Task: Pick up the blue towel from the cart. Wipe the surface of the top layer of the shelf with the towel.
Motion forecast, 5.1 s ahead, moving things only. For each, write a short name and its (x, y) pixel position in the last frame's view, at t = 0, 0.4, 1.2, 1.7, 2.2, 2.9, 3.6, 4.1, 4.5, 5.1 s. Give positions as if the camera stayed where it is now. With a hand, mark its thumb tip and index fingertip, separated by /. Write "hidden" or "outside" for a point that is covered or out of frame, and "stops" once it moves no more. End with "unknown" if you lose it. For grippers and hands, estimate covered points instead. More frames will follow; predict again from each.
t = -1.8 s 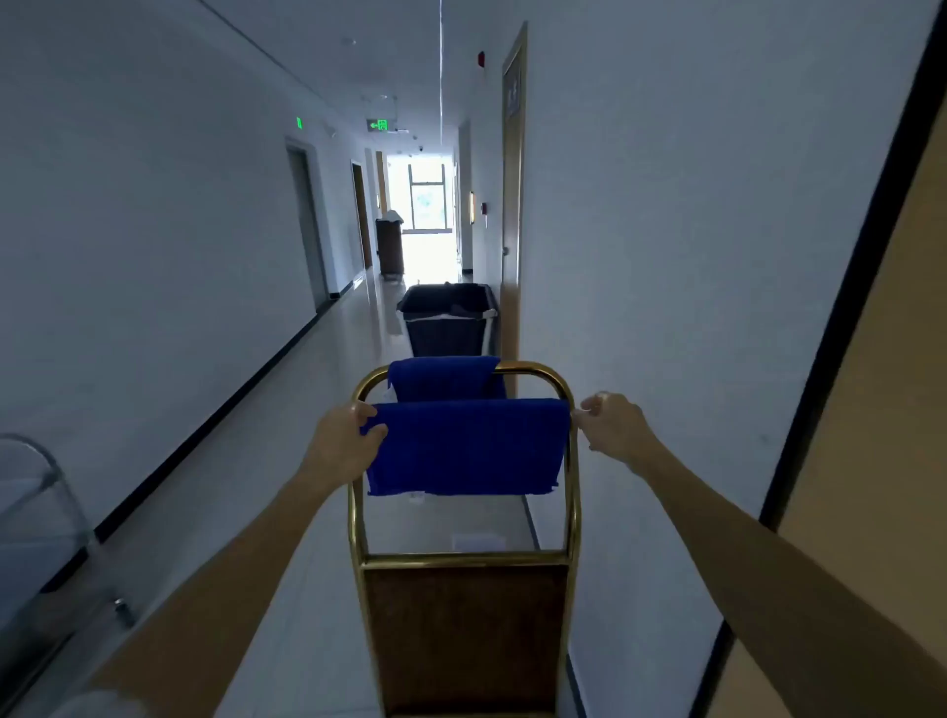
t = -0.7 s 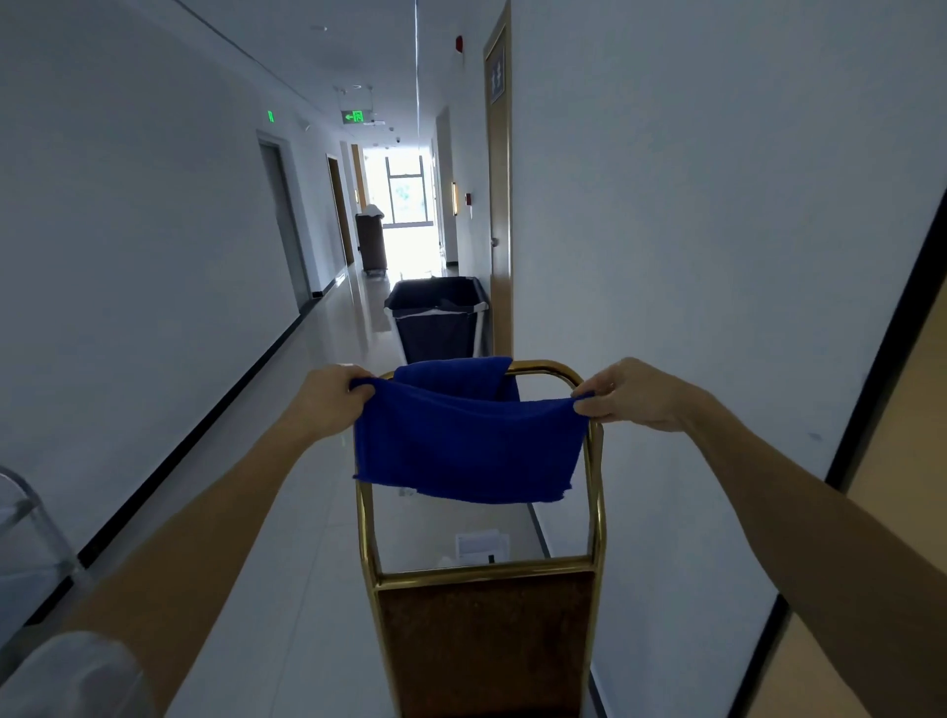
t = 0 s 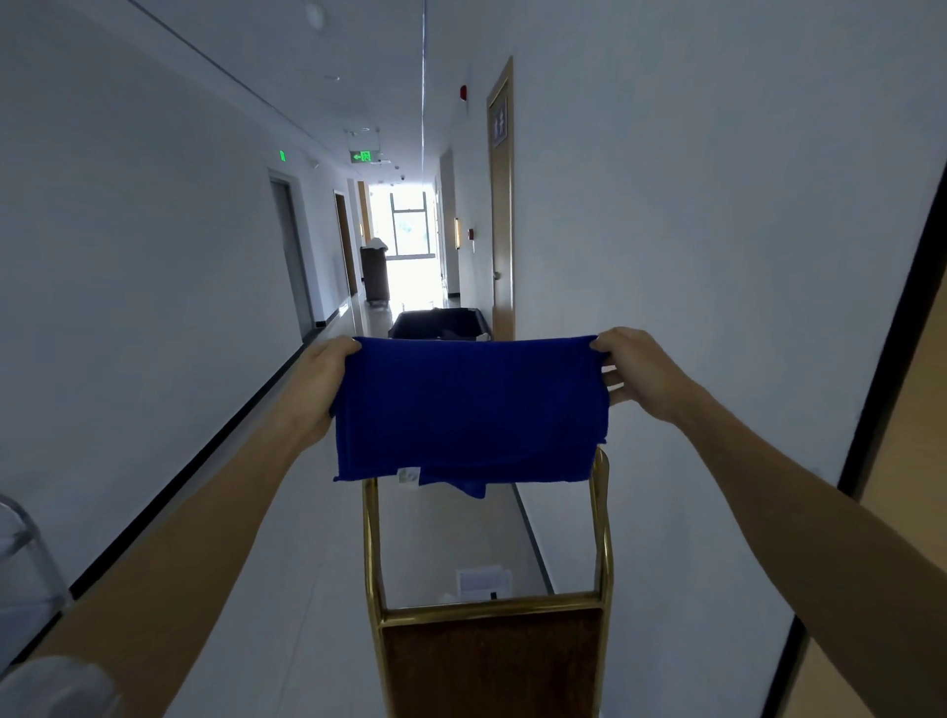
blue towel: (472, 409) (447, 424) (193, 484) outside outside outside outside outside outside outside
left hand: (357, 348)/(367, 351) (392, 362)/(408, 365) (163, 429)/(174, 412) outside outside outside outside outside outside outside
right hand: (597, 346)/(581, 349) (496, 350)/(485, 353) (244, 413)/(210, 403) outside outside outside outside outside outside outside

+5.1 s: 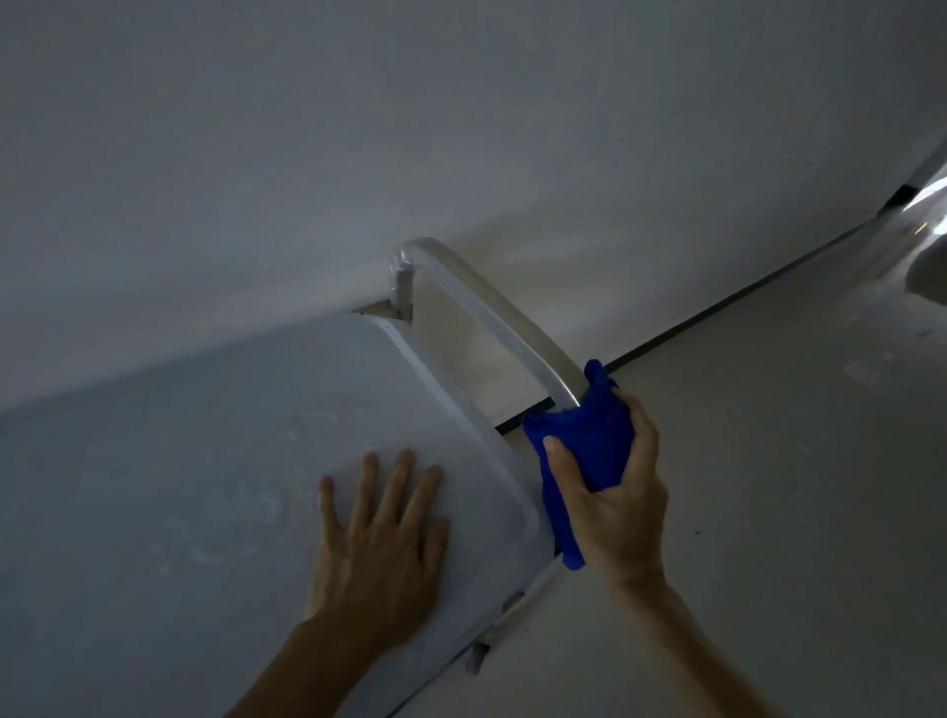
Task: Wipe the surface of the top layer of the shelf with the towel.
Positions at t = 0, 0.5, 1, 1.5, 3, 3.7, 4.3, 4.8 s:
blue towel: (582, 453) (574, 444) (564, 413) (580, 453) (434, 275) (557, 391) (614, 478) (424, 524)
left hand: (440, 525)/(428, 491) (447, 512)/(436, 472) (445, 509)/(436, 465) (416, 470)/(405, 404) (374, 451)/(361, 370) (373, 442)/(359, 371) (405, 467)/(410, 425) (261, 545)/(271, 505)
right hand: (552, 446)/(620, 387) (536, 403)/(586, 371) (530, 388)/(577, 341) (549, 425)/(602, 374) (376, 271)/(409, 255) (515, 368)/(539, 319) (634, 451)/(641, 402) (382, 544)/(405, 463)

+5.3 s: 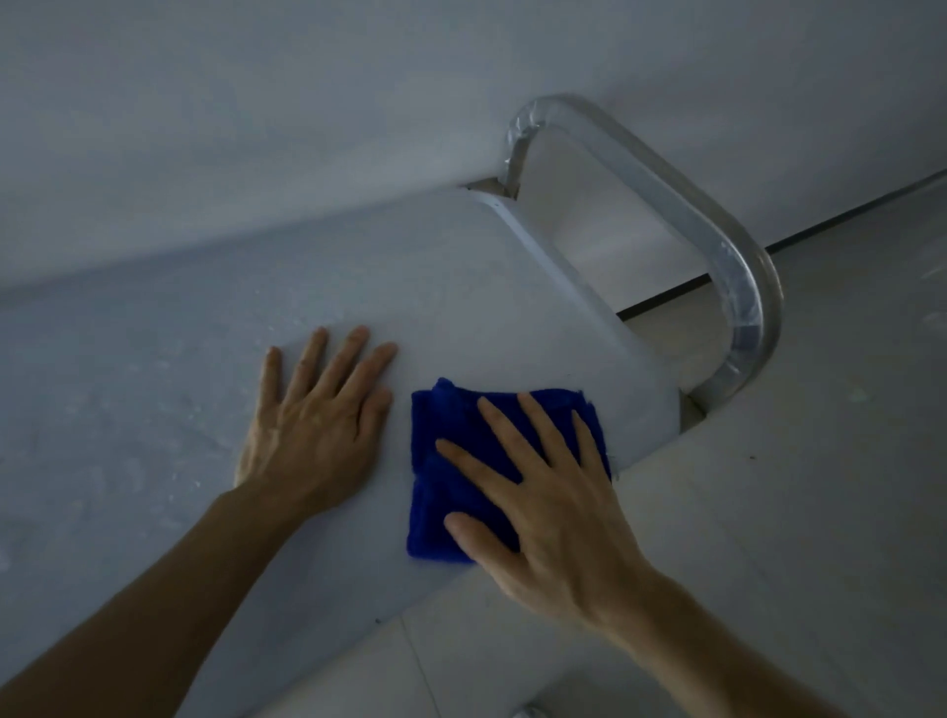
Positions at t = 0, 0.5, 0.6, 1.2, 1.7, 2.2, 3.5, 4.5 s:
blue towel: (496, 466) (547, 364) (520, 403) (530, 278) (550, 298) (460, 297) (355, 383) (487, 189)
left hand: (382, 387)/(384, 335) (383, 384)/(383, 331) (382, 382)/(382, 328) (382, 385)/(387, 338) (378, 389)/(372, 345) (381, 386)/(376, 339) (200, 335)/(180, 284) (208, 342)/(196, 305)
right hand: (456, 509)/(448, 445) (486, 380)/(504, 322) (468, 437)/(472, 370) (479, 282)/(513, 241) (543, 313)/(554, 264) (412, 338)/(411, 288) (346, 440)/(327, 373) (462, 207)/(484, 181)

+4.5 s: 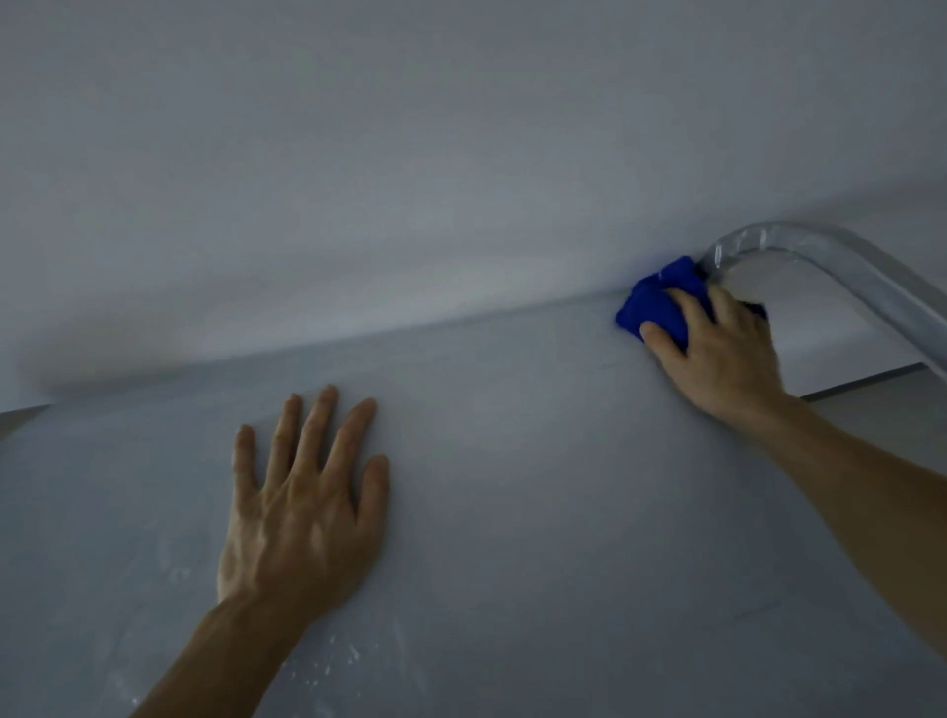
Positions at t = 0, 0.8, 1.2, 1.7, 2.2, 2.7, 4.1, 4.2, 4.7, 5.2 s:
blue towel: (678, 305) (652, 316) (545, 414) (520, 502) (323, 689) outside outside outside outside outside
left hand: (375, 462)/(362, 408) (375, 459)/(361, 401) (378, 457)/(361, 394) (223, 688)/(240, 602) outside/(119, 635) outside/(111, 630) outside/(137, 623) outside/(126, 627) outside/(161, 622) outside
right hand: (647, 323)/(669, 292) (629, 349)/(638, 304) (496, 460)/(495, 404) (449, 564)/(478, 462) outside/(297, 606) outside/(212, 674) outside outside outside outside

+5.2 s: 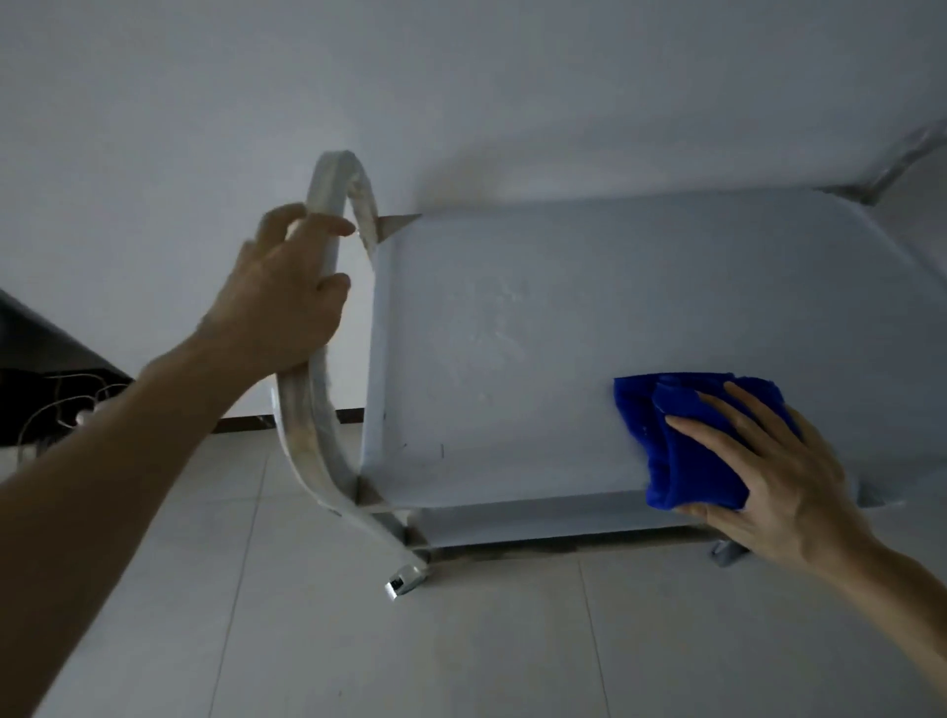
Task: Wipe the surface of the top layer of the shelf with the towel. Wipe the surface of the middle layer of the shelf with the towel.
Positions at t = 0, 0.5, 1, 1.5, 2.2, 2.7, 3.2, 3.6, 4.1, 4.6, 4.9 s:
blue towel: (698, 435) (430, 456) (504, 445) (313, 450) (357, 418) (283, 318) (297, 296) (317, 254) (344, 190) (463, 237) (513, 242)
left hand: (341, 271)/(351, 221) (323, 265)/(343, 220) (327, 267)/(347, 225) (327, 264)/(351, 225) (254, 258)/(287, 238) (323, 439)/(341, 463) (340, 430)/(363, 455) unknown
right hand: (674, 493)/(675, 411) (357, 542)/(382, 432) (490, 518)/(479, 420) (258, 471)/(310, 407) (332, 396)/(366, 349) (238, 355)/(240, 287) (270, 317)/(287, 223) (286, 252)/(293, 176) (304, 171)/(325, 162) (444, 176)/(445, 207) (475, 236)/(494, 206)

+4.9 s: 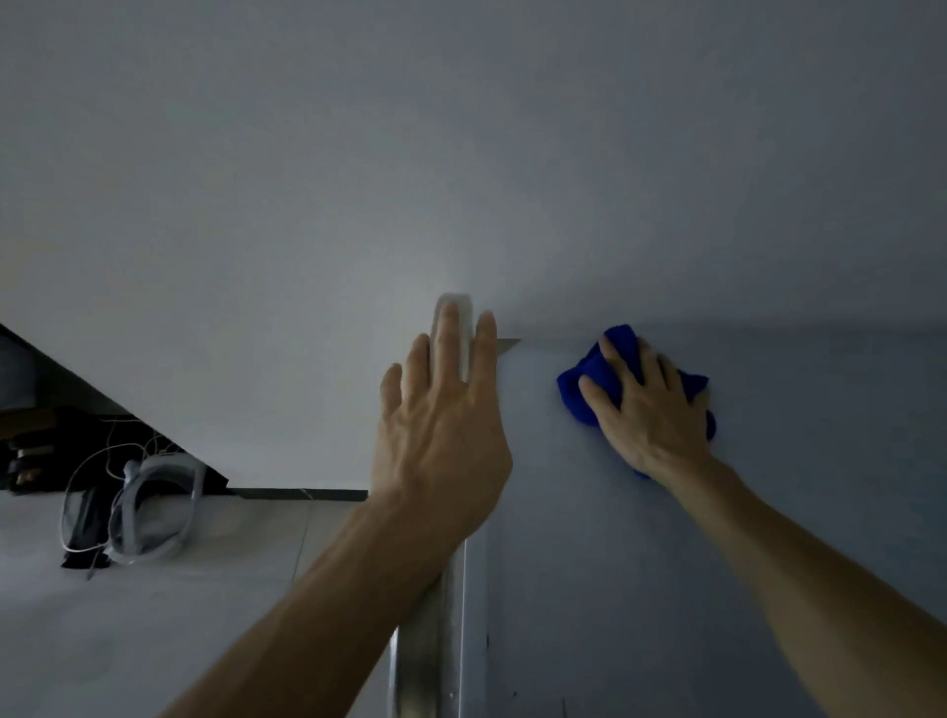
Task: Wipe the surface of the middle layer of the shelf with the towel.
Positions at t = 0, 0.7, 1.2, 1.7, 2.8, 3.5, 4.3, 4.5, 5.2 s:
blue towel: (629, 389) (691, 374) (524, 487) (706, 423) (870, 503) (796, 507) (882, 660) (865, 663) (886, 693)
left hand: (478, 408)/(478, 302) (465, 403)/(489, 340) (462, 404)/(496, 370) (458, 395)/(495, 371) (688, 538)/(672, 473) (710, 546)/(674, 483) (692, 536)/(680, 489) (703, 538)/(679, 493) (754, 706)/(749, 678)
right hand: (586, 380)/(605, 339) (674, 380)/(675, 353) (484, 513)/(483, 461) (660, 416)/(681, 391) (824, 506)/(816, 469) (757, 527)/(736, 484) (851, 679)/(812, 612) (858, 687)/(818, 627) (881, 687)/(886, 676)

